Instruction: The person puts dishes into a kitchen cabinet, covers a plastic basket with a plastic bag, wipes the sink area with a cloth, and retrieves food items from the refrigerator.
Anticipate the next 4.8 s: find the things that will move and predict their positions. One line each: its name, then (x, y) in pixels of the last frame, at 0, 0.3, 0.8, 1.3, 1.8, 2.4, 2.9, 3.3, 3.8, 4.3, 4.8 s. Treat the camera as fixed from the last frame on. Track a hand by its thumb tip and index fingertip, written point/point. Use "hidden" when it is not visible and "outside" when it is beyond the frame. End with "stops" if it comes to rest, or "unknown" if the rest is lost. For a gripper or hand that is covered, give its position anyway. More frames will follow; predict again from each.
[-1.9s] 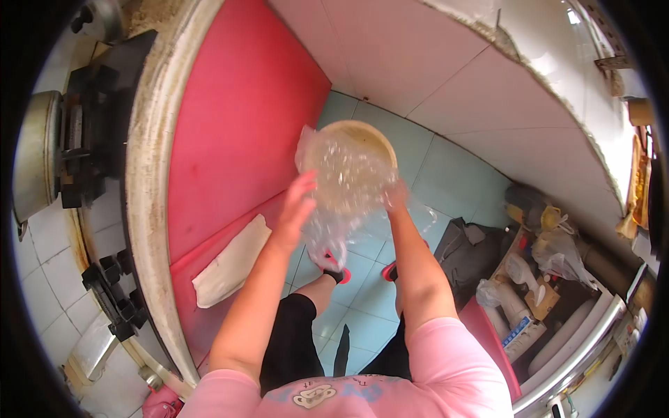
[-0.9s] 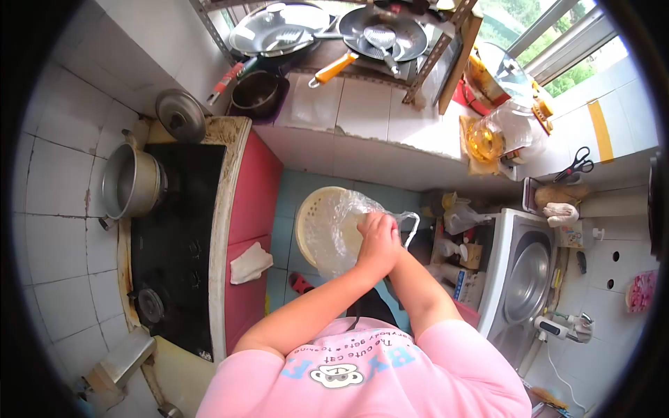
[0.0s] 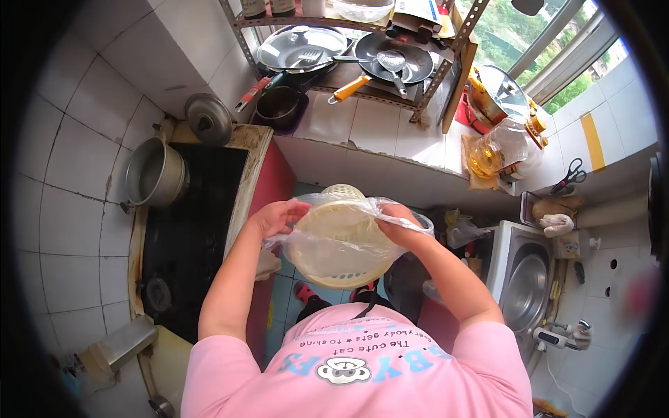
cream plastic waste basket: (341, 240) (333, 253) (342, 212) (329, 207) (324, 214) (316, 225) (327, 234) (392, 247) (359, 241) (307, 248) (308, 249)
clear plastic bag: (343, 228) (343, 231) (346, 206) (336, 202) (333, 208) (329, 216) (329, 228) (354, 236) (342, 236) (314, 238) (318, 240)
left hand: (296, 196)/(310, 207) (298, 203)/(313, 210) (274, 231)/(274, 214) (348, 262)/(348, 262) (289, 261)/(298, 250) (289, 228)/(280, 216) (270, 209)/(271, 205) (309, 207)/(313, 193) (307, 186)/(306, 184) (279, 177)/(278, 179) (266, 175)/(262, 166)
right hand: (381, 217)/(378, 217) (376, 220)/(378, 215) (392, 205)/(393, 199) (369, 221)/(373, 220) (360, 236)/(357, 227) (364, 246)/(362, 236) (372, 255)/(364, 243) (387, 259)/(386, 250) (383, 259)/(382, 247) (364, 259)/(360, 247) (368, 254)/(364, 242)

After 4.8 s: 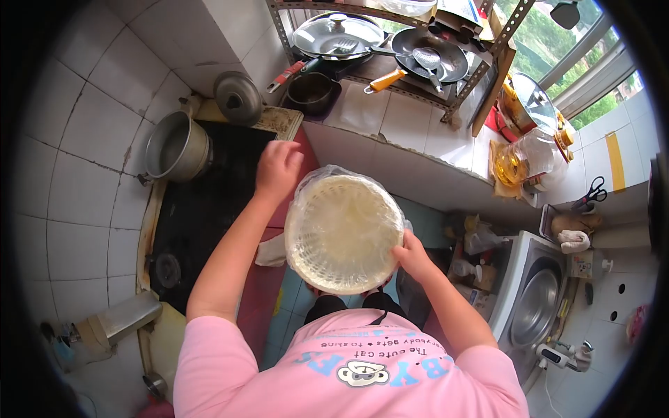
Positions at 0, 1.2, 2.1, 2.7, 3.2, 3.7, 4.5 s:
cream plastic waste basket: (344, 233) (350, 215) (345, 230) (341, 225) (328, 228) (339, 228) (343, 211)
clear plastic bag: (344, 229) (349, 212) (344, 230) (341, 224) (327, 227) (339, 228) (343, 210)
left hand: (300, 156)/(296, 146) (280, 197)/(294, 188) (315, 251)/(318, 244) (316, 254)/(315, 247) (302, 255)/(305, 247) (316, 254)/(317, 247) (323, 218)/(319, 219)
right hand: (394, 247)/(390, 235) (392, 229)/(391, 215) (391, 208)/(401, 189) (341, 223)/(343, 211) (387, 202)/(389, 201) (389, 230)/(391, 234) (357, 222)/(359, 218)

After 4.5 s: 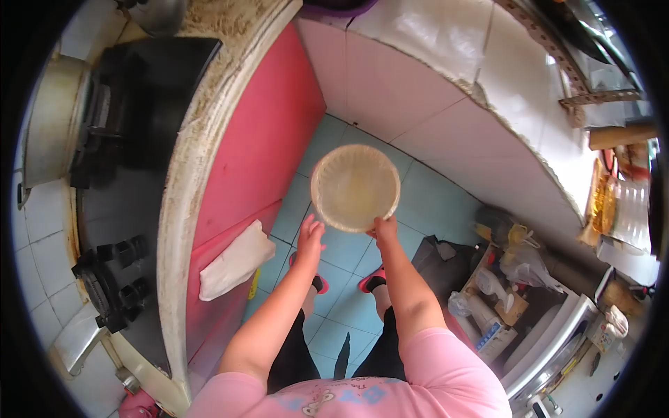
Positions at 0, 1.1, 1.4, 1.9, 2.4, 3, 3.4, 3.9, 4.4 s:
cream plastic waste basket: (355, 188) (349, 152) stops
clear plastic bag: (355, 188) (347, 154) stops
left hand: (320, 223)/(314, 216) (353, 315)/(359, 302) (346, 410)/(364, 386) outside outside outside outside outside outside
right hand: (376, 219)/(380, 209) (443, 312)/(437, 311) (493, 378)/(483, 374) outside outside outside outside unknown

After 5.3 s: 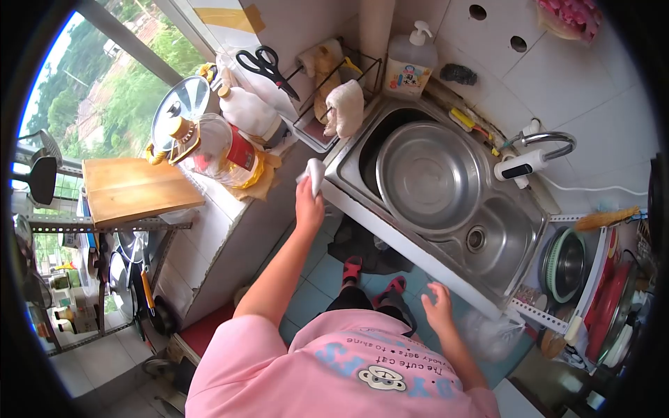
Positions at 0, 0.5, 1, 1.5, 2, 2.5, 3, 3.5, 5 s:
white dishcloth: (313, 175) (365, 211) (470, 292) (475, 278) (480, 281) (515, 246) (524, 198) (534, 241) (496, 228)
left hand: (316, 192)/(312, 175) (377, 234)/(379, 212) (476, 313)/(483, 297) (486, 294)/(479, 289) (491, 300)/(497, 284) (525, 245)/(519, 249) (536, 215)/(537, 201) (537, 260)/(544, 246) (496, 233)/(500, 233)
right hand: (423, 297)/(429, 286) (454, 331)/(459, 322) (479, 371)/(484, 365) (482, 374)/(486, 369) (483, 367)/(487, 363) (486, 360)/(487, 357) (489, 342)/(490, 338) (531, 285)/(536, 279) (541, 232)/(540, 229)

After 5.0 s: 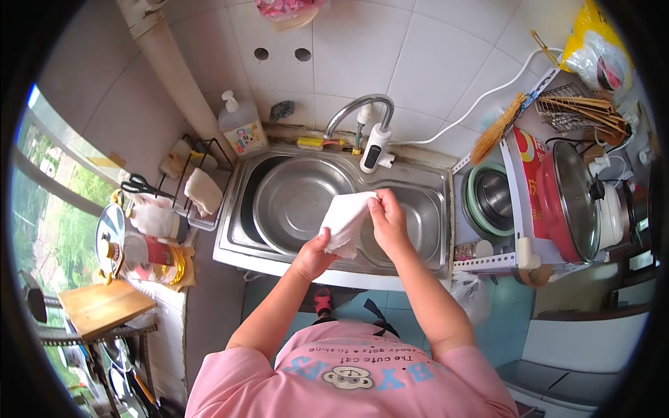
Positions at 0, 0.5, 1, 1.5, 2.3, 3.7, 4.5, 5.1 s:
white dishcloth: (346, 219) (317, 169) (365, 117) (369, 119) (364, 115) hidden hidden hidden
left hand: (324, 227)/(346, 222) (291, 187)/(329, 185) (344, 89)/(341, 77) (372, 90)/(374, 86) (333, 327)/(339, 325) (490, 404)/(490, 397) (519, 399)/(517, 399) (562, 364)/(560, 361)
right hand: (370, 199)/(371, 197) (313, 131)/(318, 128) (400, 144)/(401, 145) (397, 161)/(399, 159) (374, 303)/(369, 304) (514, 408)/(509, 404) (532, 398)/(532, 396) (567, 367)/(567, 364)

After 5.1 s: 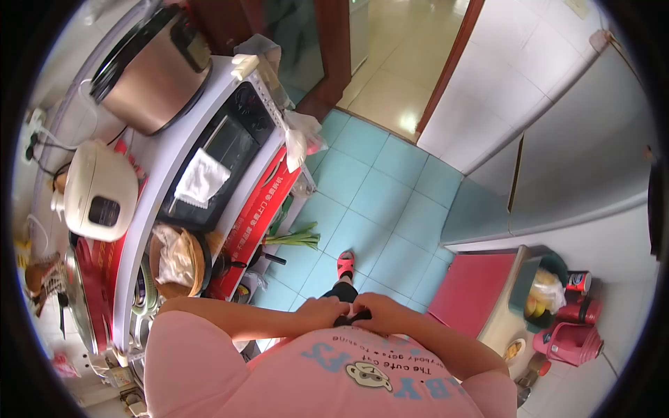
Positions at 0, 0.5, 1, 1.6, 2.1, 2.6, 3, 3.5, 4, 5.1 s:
left hand: (340, 326)/(343, 312) (380, 198)/(381, 191) (426, 119)/(423, 118) (373, 68)/(380, 69) (350, 67)/(353, 69) (344, 76)/(344, 77) (353, 62)/(352, 64) (378, 50)/(375, 52) (390, 37)/(388, 39) (422, 21)/(424, 23)
right hand: (356, 325)/(358, 313) (404, 185)/(401, 183) (428, 113)/(424, 116) (382, 61)/(380, 62) (372, 47)/(373, 50) (474, 122)/(475, 126) (504, 129)/(504, 131) (515, 133)/(516, 135) (513, 131)/(513, 133) (500, 127)/(501, 130)

